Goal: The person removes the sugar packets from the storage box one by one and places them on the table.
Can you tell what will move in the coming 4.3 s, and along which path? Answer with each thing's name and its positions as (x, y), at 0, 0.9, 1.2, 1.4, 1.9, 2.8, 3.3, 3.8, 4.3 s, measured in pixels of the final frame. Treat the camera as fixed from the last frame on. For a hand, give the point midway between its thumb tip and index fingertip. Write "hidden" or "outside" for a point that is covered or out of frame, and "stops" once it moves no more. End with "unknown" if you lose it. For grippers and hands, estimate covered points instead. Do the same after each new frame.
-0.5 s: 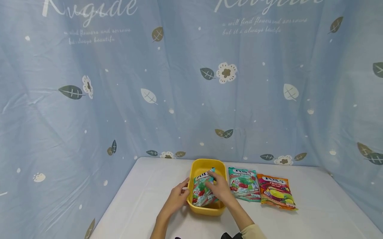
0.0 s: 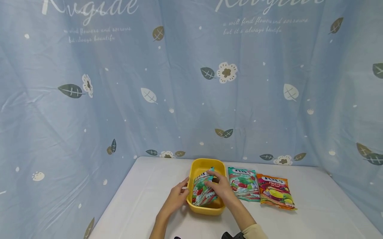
teal Fox's mint candy packet: (205, 188) (205, 187) (205, 187) (206, 187) (208, 186) (221, 185) (232, 187) (239, 192) (245, 196)
right hand: (205, 178) (206, 179) (207, 178) (207, 178) (211, 176) (225, 172) (237, 175) (245, 179) (252, 180)

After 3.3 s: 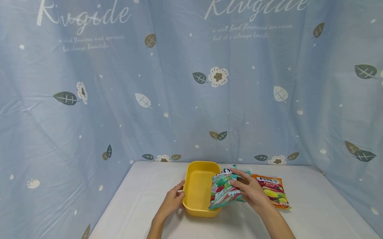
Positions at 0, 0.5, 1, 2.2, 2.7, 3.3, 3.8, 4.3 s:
teal Fox's mint candy packet: (226, 188) (233, 192) (239, 196) (244, 211) (245, 214) (245, 218) stops
right hand: (231, 176) (239, 179) (246, 180) (253, 196) (255, 203) (254, 210) (253, 215) (252, 217)

